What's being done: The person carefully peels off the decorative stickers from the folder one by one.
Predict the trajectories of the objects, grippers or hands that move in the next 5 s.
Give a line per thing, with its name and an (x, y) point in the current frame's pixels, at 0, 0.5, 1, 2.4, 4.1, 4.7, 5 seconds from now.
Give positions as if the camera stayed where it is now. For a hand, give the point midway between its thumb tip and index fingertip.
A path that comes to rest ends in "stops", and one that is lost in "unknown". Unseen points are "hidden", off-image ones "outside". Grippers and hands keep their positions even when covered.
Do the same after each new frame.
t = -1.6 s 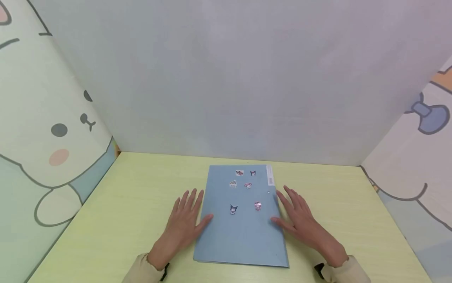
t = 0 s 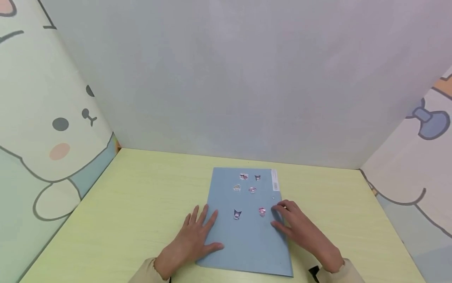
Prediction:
pink My Melody sticker: (262, 211) (262, 211) (261, 212) (271, 205) (301, 205) stops
right hand: (273, 220) (265, 215) (264, 214) (275, 208) (305, 207) stops

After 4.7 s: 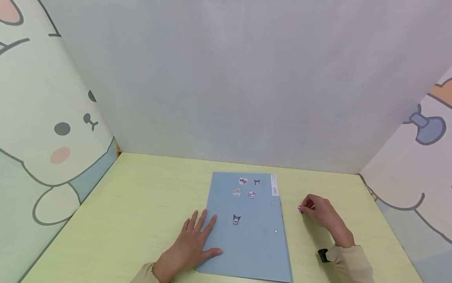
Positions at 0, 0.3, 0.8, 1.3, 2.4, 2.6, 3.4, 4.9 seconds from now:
right hand: (304, 211) (304, 211) (300, 208) (289, 205) (268, 211) (264, 212) (256, 216) (237, 225)

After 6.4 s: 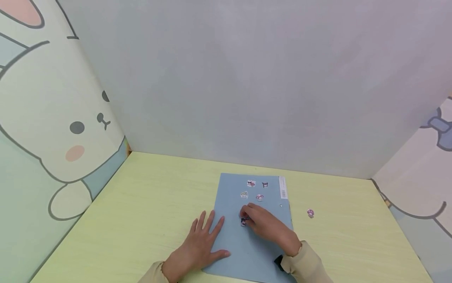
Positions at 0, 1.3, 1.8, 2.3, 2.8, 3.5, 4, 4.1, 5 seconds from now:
dark purple Kuromi sticker: (244, 222) (244, 222) (243, 222) (244, 222) (248, 220) (260, 219) (272, 218) (274, 218) (290, 217)
right hand: (244, 223) (244, 222) (244, 222) (244, 221) (249, 218) (261, 217) (273, 217) (275, 217) (291, 217)

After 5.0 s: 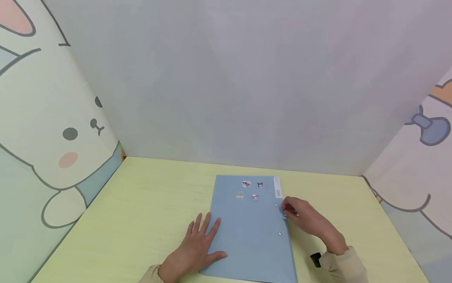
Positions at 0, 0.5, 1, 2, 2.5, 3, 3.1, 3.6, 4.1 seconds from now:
dark purple Kuromi sticker: (285, 215) (295, 217) (302, 223) stops
right hand: (286, 215) (295, 218) (303, 222) (304, 222) (296, 213) (285, 204) (283, 203) (273, 200) (264, 200)

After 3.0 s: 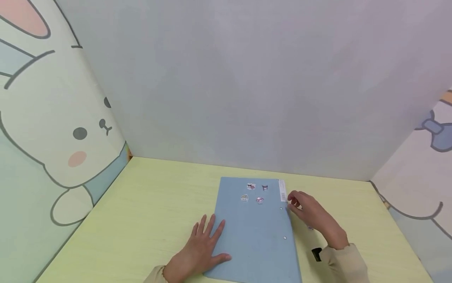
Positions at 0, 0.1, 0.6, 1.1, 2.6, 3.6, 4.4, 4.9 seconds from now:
pink and white cartoon sticker: (260, 200) (260, 200) (260, 200) (260, 200) (259, 200) (265, 199) (275, 199) (284, 198)
right hand: (290, 207) (288, 206) (278, 203) (269, 203) (262, 203) (268, 201) (278, 200) (288, 198)

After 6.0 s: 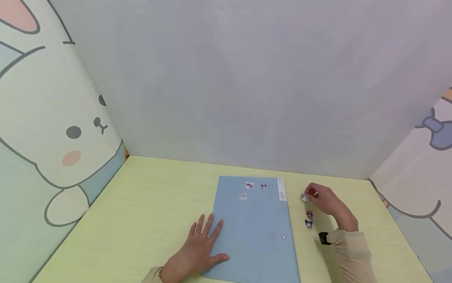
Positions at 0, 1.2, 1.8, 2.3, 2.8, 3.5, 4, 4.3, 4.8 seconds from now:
right hand: (309, 199) (306, 201) (298, 194) (292, 192) (284, 190) (276, 191) (273, 191) (271, 191) (268, 191)

